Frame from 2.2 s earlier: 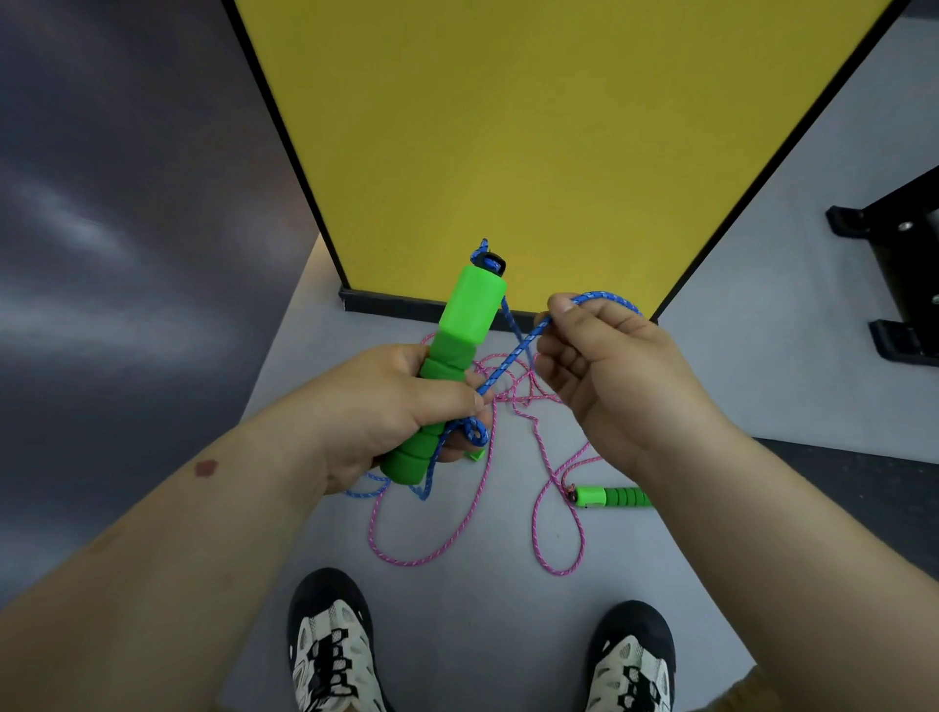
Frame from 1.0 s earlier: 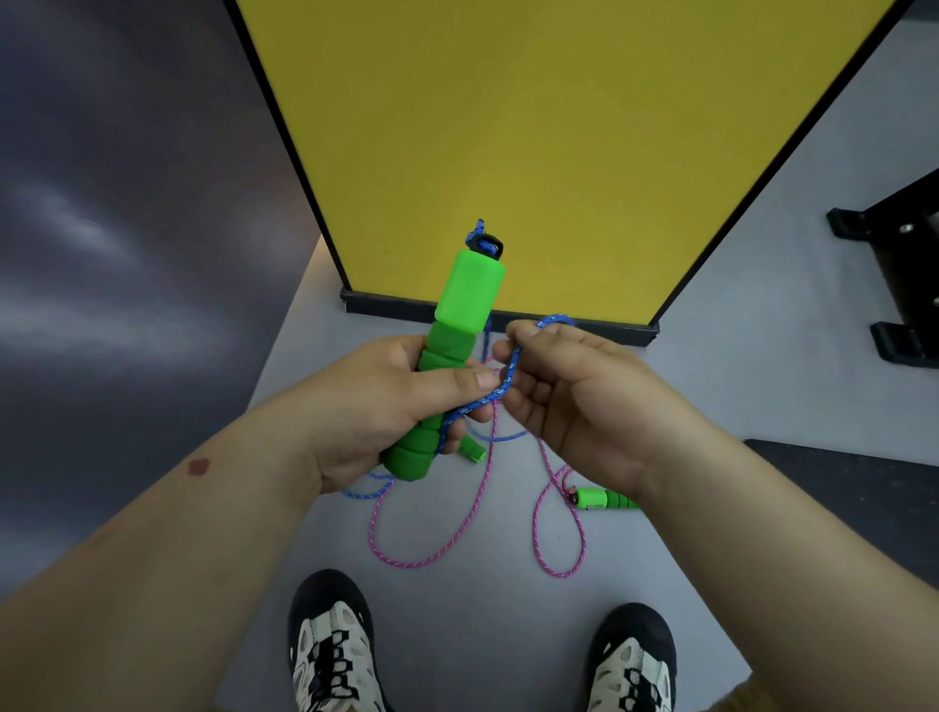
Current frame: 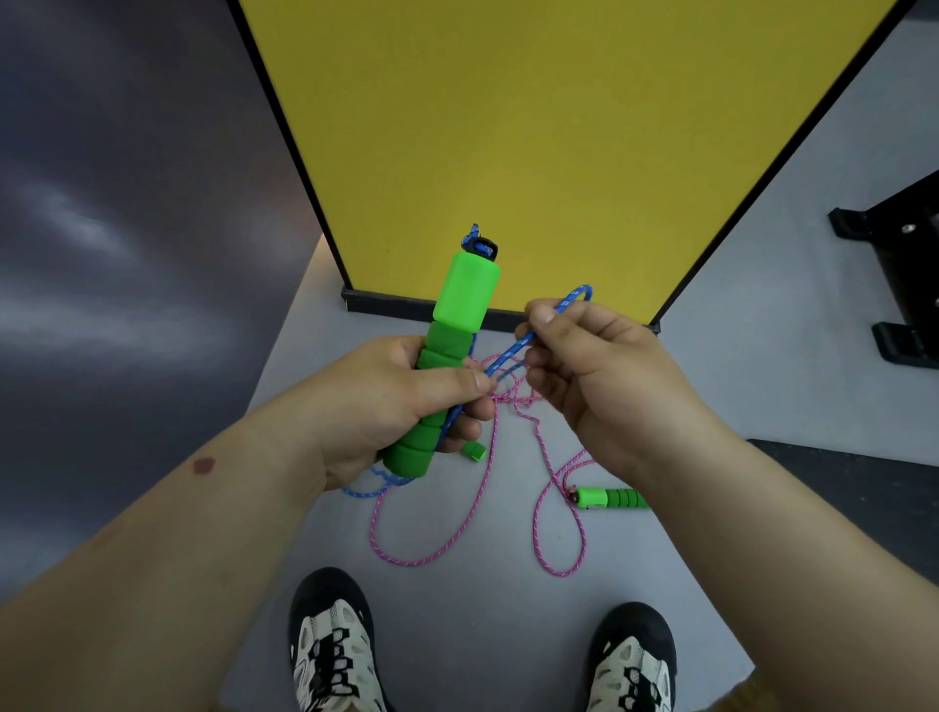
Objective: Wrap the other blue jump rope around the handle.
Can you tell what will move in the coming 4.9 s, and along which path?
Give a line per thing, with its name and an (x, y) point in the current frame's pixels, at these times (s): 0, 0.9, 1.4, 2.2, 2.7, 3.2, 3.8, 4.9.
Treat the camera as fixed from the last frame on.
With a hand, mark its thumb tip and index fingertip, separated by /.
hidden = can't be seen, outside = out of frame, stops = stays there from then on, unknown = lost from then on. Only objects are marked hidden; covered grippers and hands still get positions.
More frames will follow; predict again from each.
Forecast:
right hand: (534, 314)/(526, 319) (551, 301)/(544, 305) (530, 325)/(526, 318) (557, 300)/(552, 310) (523, 331)/(517, 328) (506, 338)/(503, 339) (527, 319)/(518, 325) (536, 316)/(534, 323)

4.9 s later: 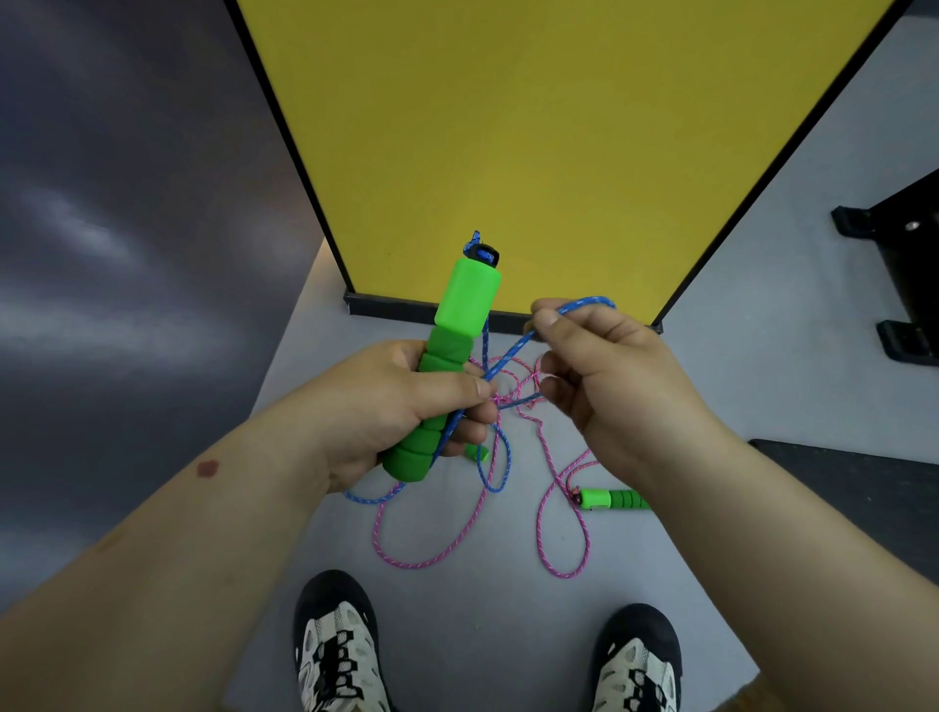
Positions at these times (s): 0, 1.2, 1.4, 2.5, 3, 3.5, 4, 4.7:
right hand: (536, 319)/(533, 325) (524, 331)/(522, 333) (543, 313)/(541, 315) (546, 311)/(548, 312) (502, 343)/(499, 352) (502, 344)/(503, 347) (537, 310)/(538, 316) (500, 339)/(500, 350)

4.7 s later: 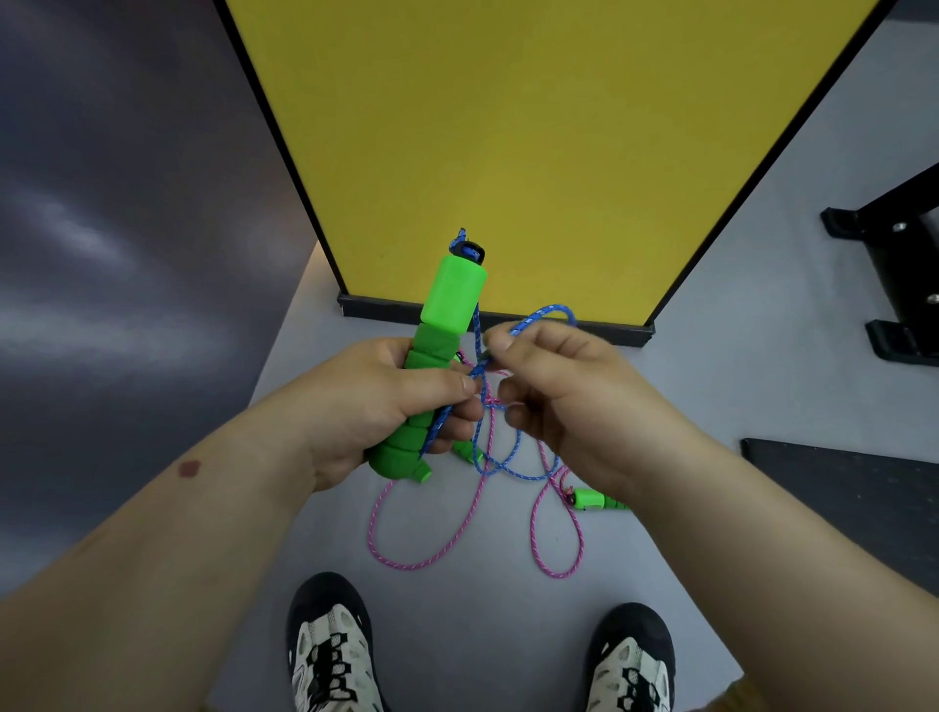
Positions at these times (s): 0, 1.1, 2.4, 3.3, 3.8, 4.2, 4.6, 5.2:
right hand: (489, 340)/(489, 351) (548, 296)/(548, 309) (550, 296)/(548, 309) (542, 301)/(542, 310) (528, 313)/(528, 316) (483, 356)/(478, 356) (557, 291)/(555, 293) (536, 304)/(537, 308)

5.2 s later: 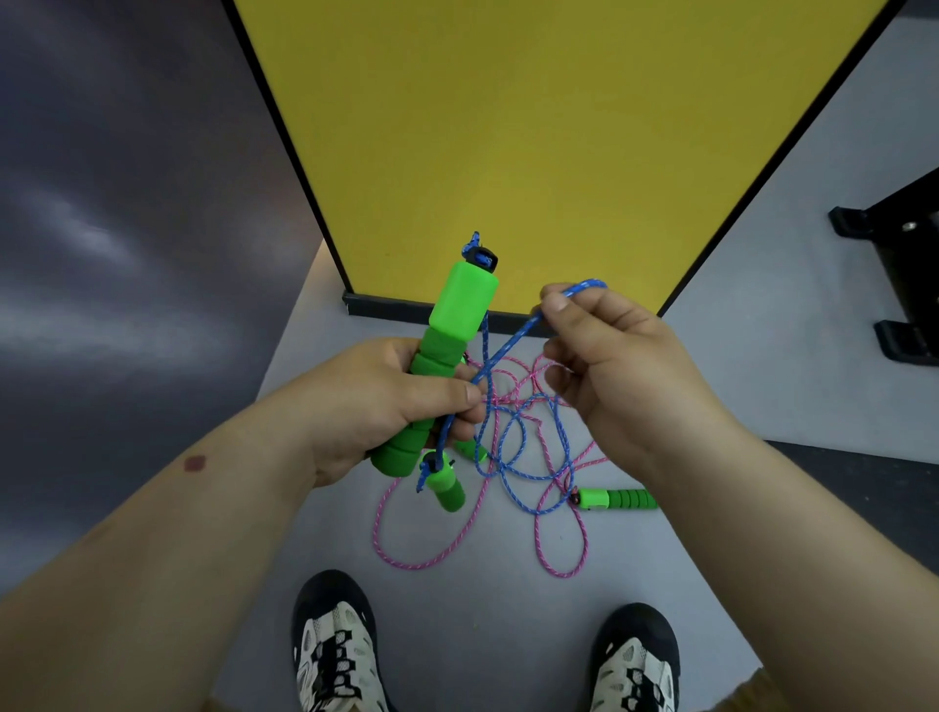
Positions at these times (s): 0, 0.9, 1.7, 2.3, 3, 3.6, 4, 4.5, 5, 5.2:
blue jump rope with green handles: (439, 355) (446, 362) (435, 359) (433, 380) (450, 382) (477, 382) (472, 371) (476, 374) (464, 366) (456, 364)
left hand: (478, 396)/(477, 386) (477, 410)/(479, 396) (471, 400)/(480, 375) (434, 431)/(457, 414) (437, 416)/(446, 406) (437, 408)/(462, 342) (431, 405)/(440, 331) (411, 397)/(440, 327) (410, 397)/(425, 343) (411, 395)/(419, 343)
right hand: (543, 302)/(543, 306) (550, 297)/(557, 304) (515, 329)/(514, 346) (571, 278)/(562, 290) (600, 280)/(584, 291) (495, 333)/(481, 345) (502, 349)/(489, 323) (511, 323)/(498, 343) (528, 358)/(490, 359) (579, 403)/(495, 356)

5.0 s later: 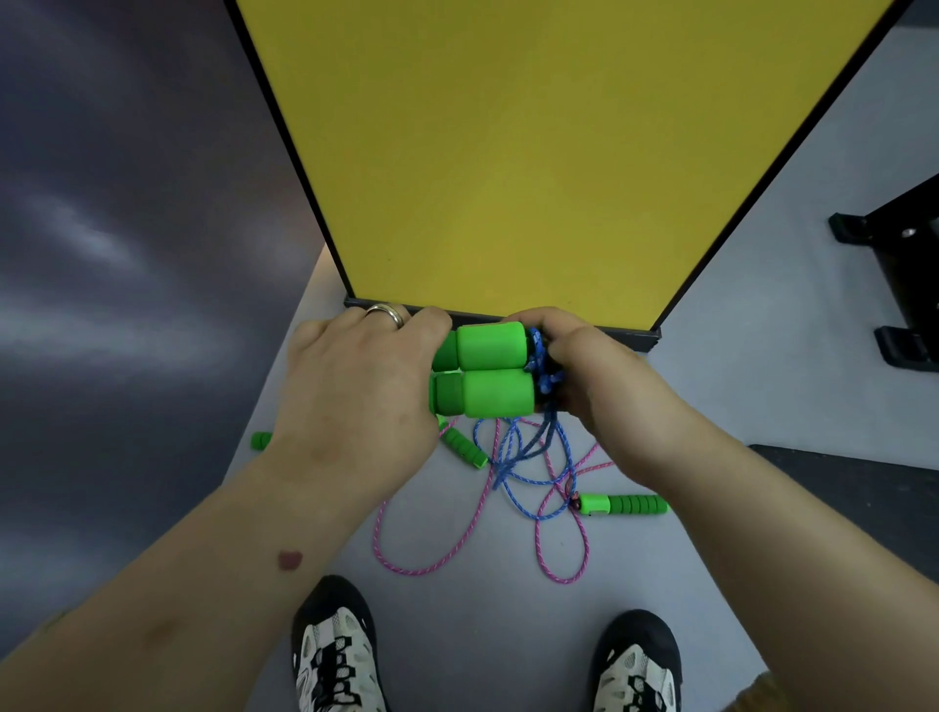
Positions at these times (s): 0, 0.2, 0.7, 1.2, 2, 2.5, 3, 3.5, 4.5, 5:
blue jump rope with green handles: (467, 371) (459, 370) (447, 356) (453, 383) (484, 402) (443, 343) (443, 354) (476, 392) (452, 338) (456, 374)
left hand: (413, 402)/(428, 349) (414, 400)/(422, 349) (399, 379)/(416, 335) (397, 396)/(422, 369) (447, 414)/(457, 383) (385, 371)/(396, 338) (379, 378)/(405, 334) (409, 404)/(434, 372) (397, 365)/(406, 325) (403, 393)/(422, 360)
right hand: (531, 364)/(493, 365) (582, 409)/(498, 362) (486, 409)/(507, 430) (488, 399)/(481, 407) (508, 321)/(536, 381) (473, 394)/(481, 436) (493, 402)/(479, 386) (520, 355)/(523, 333) (476, 397)/(480, 445) (488, 376)/(466, 364)

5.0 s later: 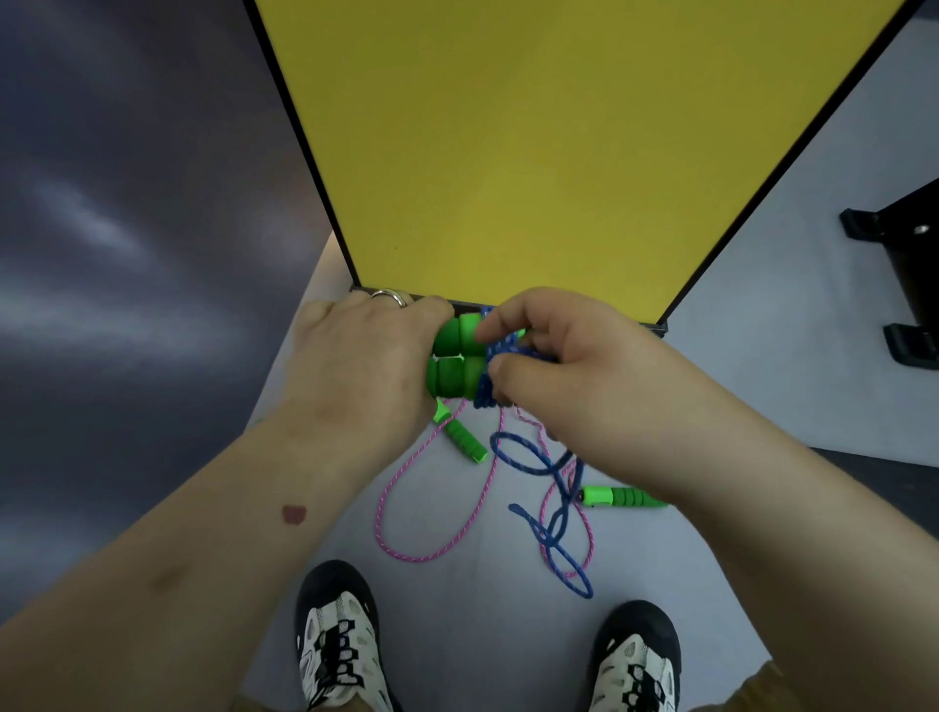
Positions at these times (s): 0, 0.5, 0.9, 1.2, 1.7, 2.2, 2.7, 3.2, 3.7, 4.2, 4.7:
blue jump rope with green handles: (465, 357) (492, 406) (496, 404) (513, 388) (500, 317) (488, 333) (519, 388) (522, 345) (482, 330) (478, 370) (512, 412)
left hand: (411, 377)/(430, 343) (447, 401)/(471, 355) (433, 410)/(470, 369) (429, 395)/(470, 353) (424, 363)/(420, 321) (400, 368)/(419, 316) (436, 390)/(469, 344) (460, 383)/(464, 339) (439, 376)/(422, 312) (453, 400)/(460, 331) (434, 413)/(482, 358)
right hand: (498, 358)/(476, 344) (509, 337)/(525, 325) (518, 332)/(525, 351) (537, 327)/(541, 349) (503, 364)/(498, 411) (511, 356)/(560, 383) (522, 319)/(544, 335) (554, 368)/(555, 388) (471, 386)/(492, 444) (483, 360)/(527, 393) (515, 334)/(536, 348)

